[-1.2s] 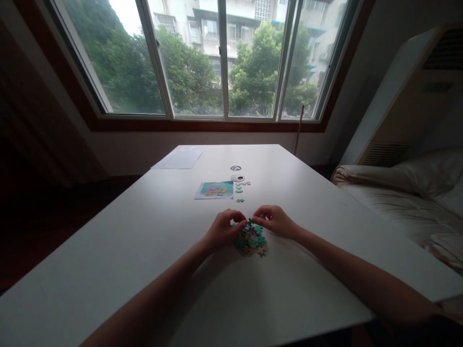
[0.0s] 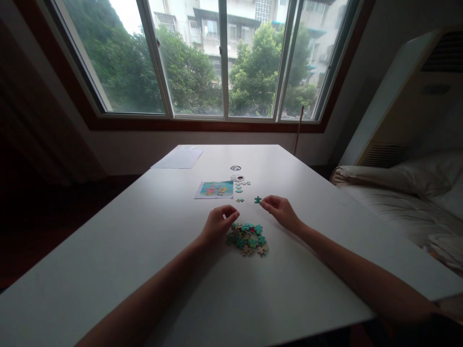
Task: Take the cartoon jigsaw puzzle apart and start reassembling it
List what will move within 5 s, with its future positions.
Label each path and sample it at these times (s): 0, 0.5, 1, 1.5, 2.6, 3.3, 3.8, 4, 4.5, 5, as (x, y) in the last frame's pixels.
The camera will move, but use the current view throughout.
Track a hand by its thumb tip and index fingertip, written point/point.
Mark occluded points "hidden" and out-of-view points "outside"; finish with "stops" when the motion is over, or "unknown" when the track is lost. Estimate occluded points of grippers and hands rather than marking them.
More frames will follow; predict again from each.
teal jigsaw piece: (258, 200) (251, 191) (246, 192) stops
teal jigsaw piece: hidden hidden hidden hidden hidden (251, 225) (253, 220) (251, 217) (253, 219) (256, 207)
left hand: (239, 213)/(238, 218) (237, 213)/(237, 218) (237, 213)/(237, 218) (238, 214)/(238, 218) (236, 212)/(236, 217) (247, 221)/(247, 224) (250, 223)/(250, 226) (248, 217)/(246, 222) (249, 219)/(248, 223) (230, 206)/(229, 212)
right hand: (261, 204)/(261, 207) (254, 194)/(255, 196) (248, 192)/(249, 190) (248, 191)/(246, 190) (266, 231)/(265, 228) (258, 228)/(259, 225) (256, 223)/(255, 220) (258, 216)/(257, 218) (257, 218)/(259, 222) (260, 207)/(261, 210)

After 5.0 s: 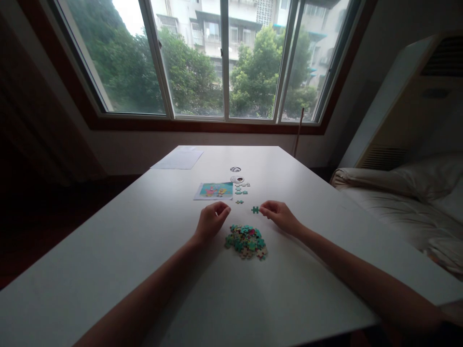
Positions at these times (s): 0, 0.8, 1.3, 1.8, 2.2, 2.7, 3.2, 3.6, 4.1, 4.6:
teal jigsaw piece: (255, 209) (241, 208) stops
teal jigsaw piece: hidden hidden hidden hidden (246, 230) (250, 223) (248, 214) (250, 214) (254, 209) (254, 210)
left hand: (229, 208)/(228, 213) (233, 216)/(238, 210) (234, 216)/(238, 209) (234, 217)/(237, 213) (239, 224)/(244, 226) (242, 222)/(245, 224) (243, 214)/(243, 219) (243, 214)/(244, 219) (232, 209)/(233, 214) (232, 210)/(233, 215)
right hand: (260, 209)/(261, 213) (245, 208)/(245, 208) (243, 207)/(243, 207) (251, 217)/(251, 219) (251, 233)/(252, 231) (255, 228)/(255, 223) (256, 217)/(255, 218) (256, 215)/(256, 218) (260, 211)/(260, 213) (260, 211)/(259, 214)

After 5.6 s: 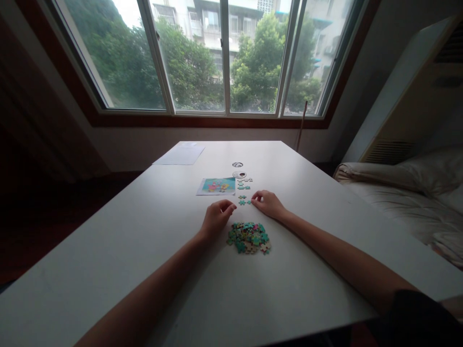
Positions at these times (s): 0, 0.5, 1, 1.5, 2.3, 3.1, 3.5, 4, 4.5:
green jigsaw piece: hidden hidden (252, 226) (251, 218) (250, 216) (259, 201) (258, 198) (250, 198) (249, 197)
left hand: (234, 206)/(235, 210) (235, 206)/(236, 211) (237, 209)/(238, 213) (249, 218)/(249, 222) (246, 216)/(245, 220) (239, 210)/(239, 215) stops
right hand: (253, 201)/(253, 201) (258, 211)/(257, 211) (253, 229)/(253, 223) (254, 218)/(255, 218) (254, 215)/(254, 218) (264, 201)/(263, 205) (262, 199)/(262, 202) (254, 196)/(255, 197) (252, 197)/(250, 196)

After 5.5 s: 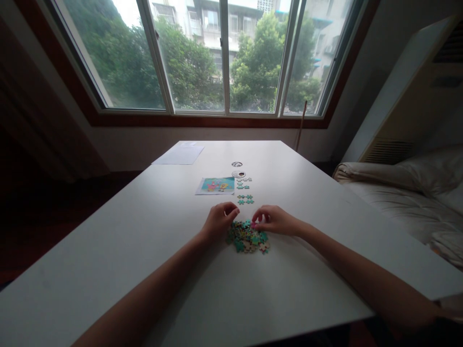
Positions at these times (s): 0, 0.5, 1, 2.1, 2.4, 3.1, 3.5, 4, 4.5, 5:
pink jigsaw piece: (254, 226) (251, 213) (249, 210) (248, 208) (245, 211) (243, 208) stops
teal jigsaw piece: hidden hidden hidden hidden hidden (248, 224) (248, 224) (248, 224) (251, 214) (249, 210)
left hand: (238, 210)/(238, 215) (247, 217)/(247, 219) (245, 212)/(245, 217) (228, 210)/(232, 211) (231, 213)/(239, 211) (232, 213)/(241, 209) (233, 214)/(242, 209) (233, 213)/(239, 212) (242, 222)/(245, 221) (245, 212)/(244, 216)
right hand: (255, 229)/(254, 224) (254, 212)/(255, 213) (254, 209)/(254, 212) (250, 206)/(253, 210) (254, 208)/(252, 209) (249, 212)/(246, 211) (250, 211)/(246, 210) (251, 224)/(248, 221) (255, 213)/(255, 213) (253, 210)/(252, 210)

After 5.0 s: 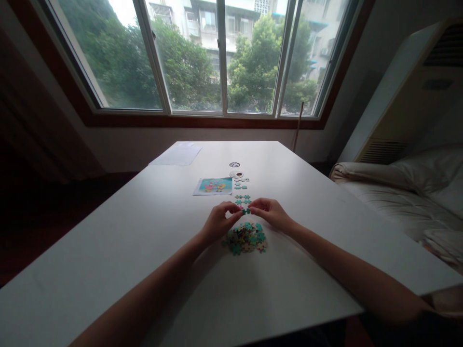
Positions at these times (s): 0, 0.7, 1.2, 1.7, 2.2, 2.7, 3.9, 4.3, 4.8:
teal jigsaw piece: (246, 210) (259, 194) (261, 203) (258, 202) stops
green jigsaw piece: hidden hidden hidden hidden hidden (239, 227) (244, 218) (256, 201) (255, 194)
left hand: (242, 212)/(241, 215) (233, 208)/(233, 211) (231, 208)/(231, 211) (232, 209)/(233, 212) (235, 214)/(236, 216) (238, 231)/(243, 227) (245, 216)/(245, 214) (234, 212)/(236, 212) (233, 213)/(235, 213)
right hand: (250, 210)/(249, 210) (264, 194)/(264, 198) (267, 200)/(266, 202) (261, 201)/(260, 202) (260, 201)/(259, 202) (260, 203)/(259, 204) (248, 218)/(249, 221) (261, 200)/(260, 204) (259, 193)/(260, 197)

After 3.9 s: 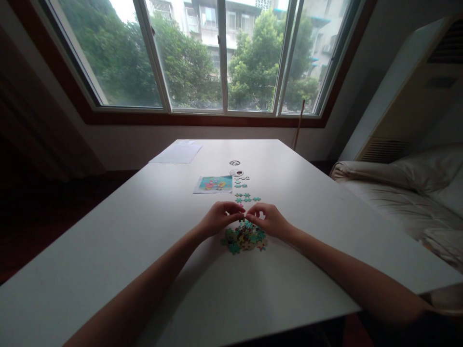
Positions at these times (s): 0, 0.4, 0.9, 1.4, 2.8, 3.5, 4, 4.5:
green jigsaw piece: (244, 216) (256, 199) (255, 192) stops
green and yellow jigsaw piece: hidden hidden hidden hidden (238, 228) (243, 224) (262, 189) (262, 194)
left hand: (244, 214)/(245, 212) (233, 210)/(235, 210) (233, 211)/(235, 211) (233, 211)/(235, 211) (240, 229)/(239, 227) (243, 221)/(241, 220) (234, 210)/(234, 212) (230, 209)/(230, 212)
right hand: (247, 216)/(248, 219) (260, 199)/(260, 202) (259, 192)/(259, 195) (256, 194)/(256, 193) (253, 215)/(252, 216) (248, 224)/(249, 226) (266, 190)/(265, 193) (264, 193)/(263, 192)

